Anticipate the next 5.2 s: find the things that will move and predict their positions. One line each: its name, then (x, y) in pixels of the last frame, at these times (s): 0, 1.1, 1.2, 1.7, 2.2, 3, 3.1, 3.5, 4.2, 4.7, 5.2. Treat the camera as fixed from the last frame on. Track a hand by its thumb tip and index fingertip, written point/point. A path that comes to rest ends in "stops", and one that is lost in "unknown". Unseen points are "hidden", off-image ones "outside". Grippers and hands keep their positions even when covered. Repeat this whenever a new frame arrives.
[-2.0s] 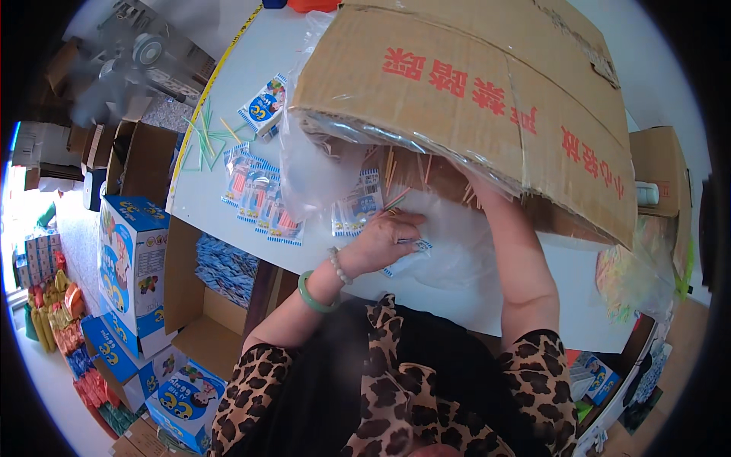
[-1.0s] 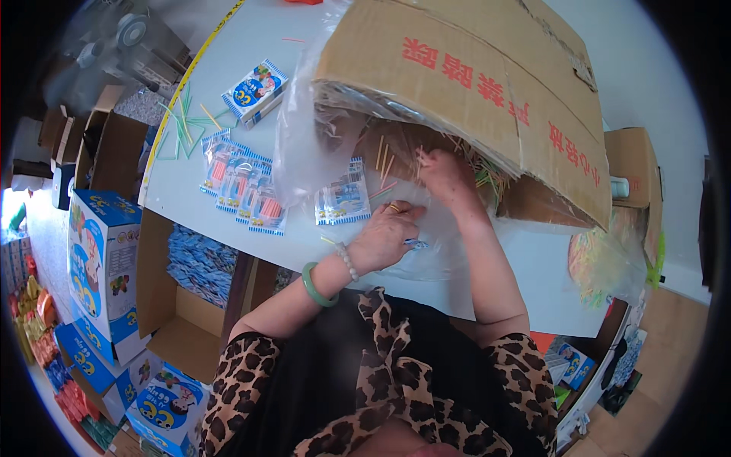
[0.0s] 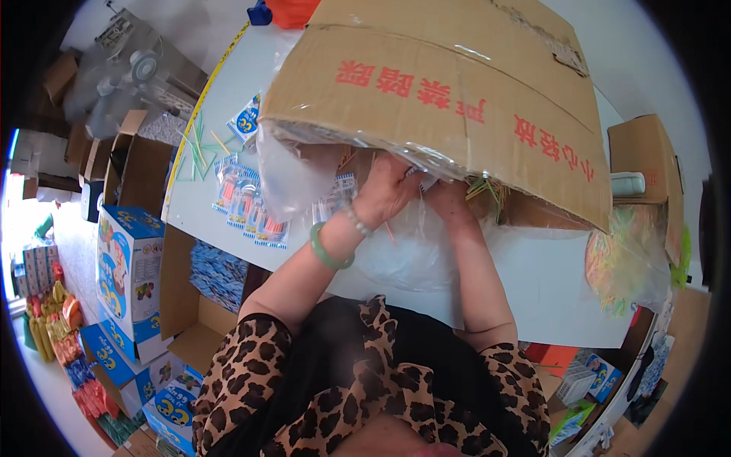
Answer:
blue-edged clear candy packet: (420, 179) (381, 197) (378, 195) (384, 206) (387, 210) (401, 223) (399, 219) (402, 187) (385, 214) (252, 208) (264, 220)
left hand: (417, 177)/(424, 168) (381, 179)/(384, 165) (381, 179)/(382, 159) (387, 189)/(385, 188) (381, 203)/(383, 189) (404, 205)/(406, 197) (405, 201)/(407, 194) (395, 186)/(405, 184) (373, 226)/(380, 211) (259, 198)/(249, 196) (348, 223)/(338, 217)
right hand: (416, 173)/(420, 156) (418, 167)/(414, 162) (416, 171)/(415, 160) (400, 188)/(397, 174) (429, 184)/(426, 179) (432, 169)/(419, 165) (429, 169)/(417, 165) (407, 188)/(406, 172) (391, 227)/(387, 221) (360, 212)/(376, 209) (374, 208)/(377, 211)

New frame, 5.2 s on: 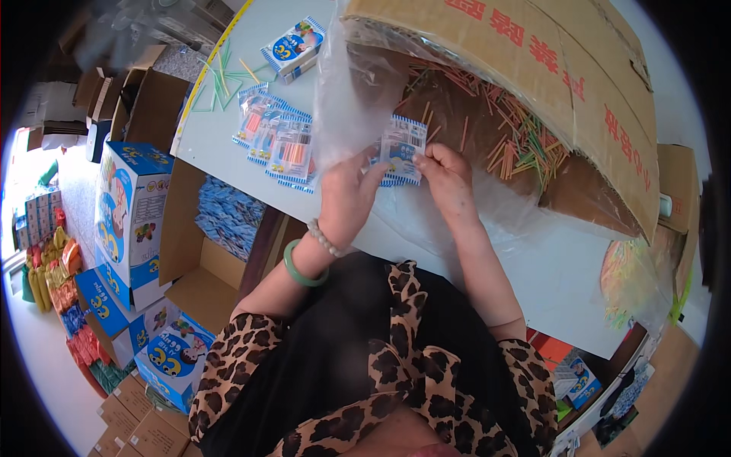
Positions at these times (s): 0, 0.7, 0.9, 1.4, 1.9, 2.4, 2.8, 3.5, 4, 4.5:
blue-edged clear candy packet: (402, 146) (385, 130) (392, 142) (444, 153) (498, 151) (443, 148) (440, 147) (457, 149) (453, 161) (454, 166)
bunch of pink candy sticks: hidden hidden hidden (484, 107) hidden hidden hidden (461, 135) (468, 141) (480, 146)
left hand: (389, 173)/(378, 164) (370, 126)/(375, 120) (385, 141)/(390, 136) (438, 153)/(437, 138) (483, 147)/(490, 132) (430, 138)/(430, 143) (428, 138)/(415, 150) (448, 158)/(434, 159) (451, 165)/(439, 166) (450, 169)/(439, 168)
right hand: (416, 162)/(418, 166) (414, 62)/(419, 44) (399, 52)/(401, 31) (475, 113)/(476, 104) (462, 135)/(463, 119) (465, 128)/(462, 123) (473, 133)/(470, 127) (475, 134)/(462, 130) (484, 137)/(475, 127) (487, 138)/(483, 128)

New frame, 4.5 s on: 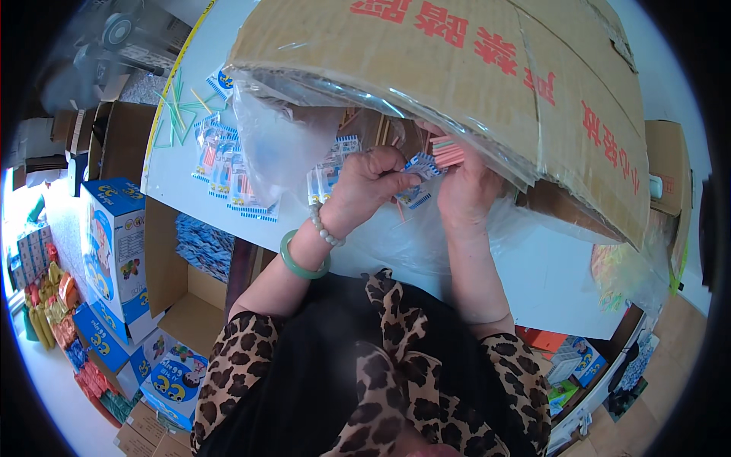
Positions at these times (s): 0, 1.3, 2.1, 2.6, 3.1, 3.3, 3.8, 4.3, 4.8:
blue-edged clear candy packet: (418, 181) (419, 178) (430, 147) (359, 230) (231, 167) (252, 199) stops
blue-edged clear candy packet: hidden hidden hidden hidden hidden hidden (348, 157) (402, 168) (402, 160)
stack of empty candy packets: (330, 171) (330, 171) (330, 171) (330, 171) (330, 171) (327, 183) (337, 190) (385, 181) (391, 171)
bunch of pink candy sticks: (448, 152) (465, 146) hidden hidden hidden hidden hidden hidden hidden
left hand: (416, 181)/(404, 181) (432, 170)/(428, 166) (426, 135)/(439, 130) (359, 229)/(364, 222) (266, 163)/(259, 158) (254, 173)/(244, 173) (336, 180)/(320, 174) (356, 196)/(343, 161) (314, 223)/(295, 212)
right hand: (454, 143)/(451, 132) (436, 154)/(435, 150) (443, 149)/(450, 130) (359, 231)/(363, 208) (356, 196)/(368, 183) (350, 173)/(375, 152) (361, 174)/(378, 161) (402, 176)/(402, 154) (405, 164)/(406, 151)

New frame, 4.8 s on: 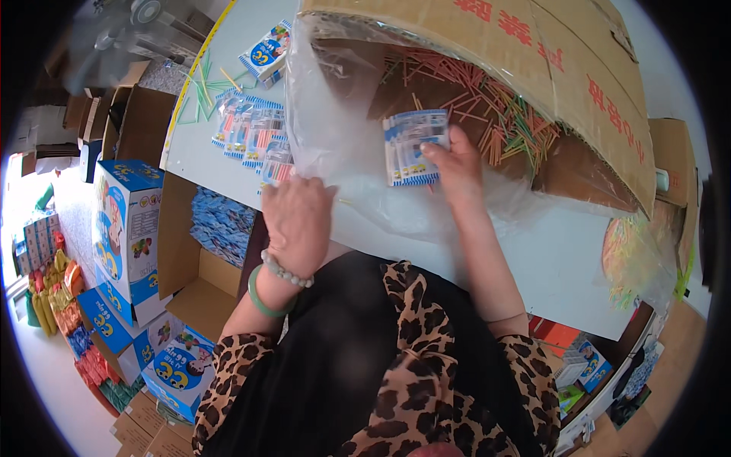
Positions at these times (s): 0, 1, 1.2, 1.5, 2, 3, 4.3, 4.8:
blue-edged clear candy packet: (423, 143) (449, 185) (459, 213) (455, 215) (455, 217) (451, 175) (434, 167) (428, 159)
left hand: (338, 199)/(319, 188) (444, 178)/(444, 172) (453, 214)/(452, 207) (445, 215)/(442, 212) (448, 221)/(440, 217) (457, 182)/(456, 176) (430, 161)/(437, 152) (426, 143)/(431, 140)
right hand: (426, 147)/(427, 135) (503, 145)/(510, 137) (489, 146)/(509, 141) (493, 139)/(505, 128) (459, 109)/(466, 90) (487, 109)/(493, 95) (473, 117)/(475, 111) (463, 115)/(465, 113)

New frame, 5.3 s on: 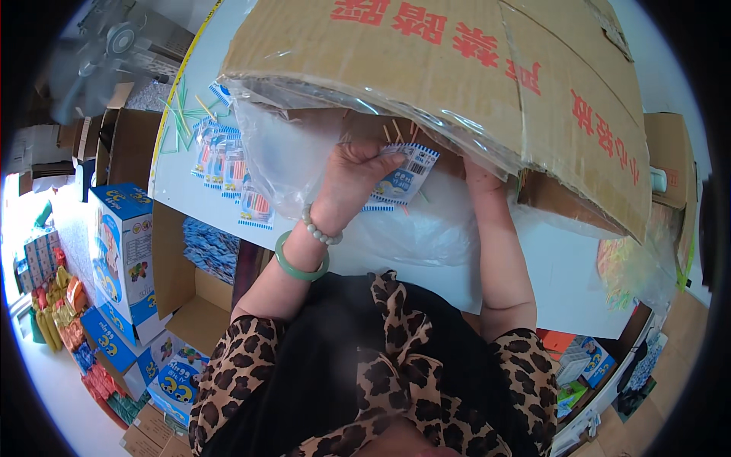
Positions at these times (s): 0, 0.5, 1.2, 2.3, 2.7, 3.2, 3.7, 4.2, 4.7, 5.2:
blue-edged clear candy packet: (405, 174) (403, 173) (408, 175) (410, 171) (394, 174) (341, 224) (214, 148) stops
blue-edged clear candy packet: hidden hidden hidden hidden hidden (367, 173) (379, 170) (402, 176) (370, 166) (369, 167)
stack of empty candy packets: (375, 200) (375, 200) (375, 200) (375, 200) (375, 200) (375, 200) (378, 172) (368, 176) stops
bunch of pink candy sticks: hidden hidden (439, 162) (402, 180) (388, 187) hidden hidden hidden hidden hidden
left hand: (399, 156)/(394, 167) (407, 168)/(400, 166) (414, 180)/(406, 180) (414, 170)/(416, 167) (383, 162)/(397, 155) (320, 221)/(320, 222) (243, 170)/(233, 162) (373, 190)/(365, 174) (369, 155)/(376, 145) (365, 161)/(372, 148)
right hand: (463, 135)/(464, 130) (433, 141)/(429, 133) (460, 141)/(454, 137) (415, 138)/(405, 133) (415, 182)/(412, 147) (369, 231)/(371, 222) (387, 171)/(405, 166) (420, 175)/(424, 173) (403, 93)/(407, 70) (416, 56)/(423, 34)

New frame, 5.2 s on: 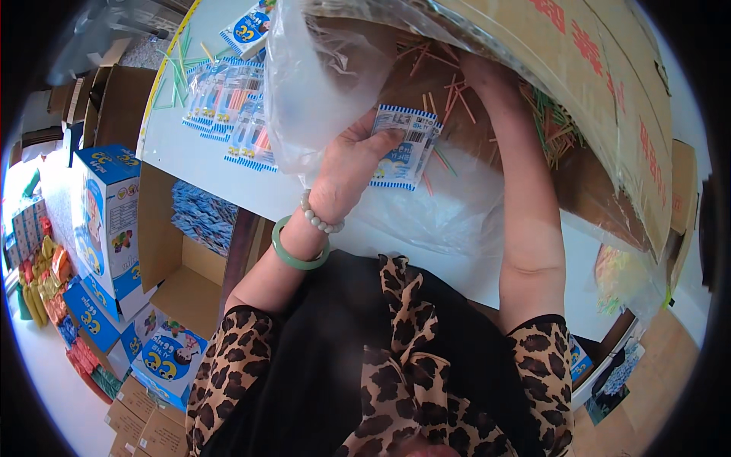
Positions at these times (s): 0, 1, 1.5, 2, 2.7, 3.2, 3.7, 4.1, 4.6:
blue-edged clear candy packet: (403, 139) (436, 148) (453, 153) (448, 196) (453, 175) (517, 152) (444, 139) (446, 131) (450, 136)
left hand: (398, 131)/(405, 119) (472, 126)/(481, 117) (445, 143)/(444, 131) (436, 185)/(440, 181) (444, 176)/(454, 165) (490, 135)/(489, 132) (440, 115)/(451, 106) (439, 115)/(444, 119) (440, 130)/(432, 131)
right hand: (458, 33)/(468, 13) (467, 126)/(472, 113) (490, 126)/(491, 109) (458, 119)/(457, 93) (475, 121)/(482, 108) (458, 121)/(460, 111) (470, 114)/(465, 105) (484, 124)/(479, 114) (493, 137)/(496, 122)

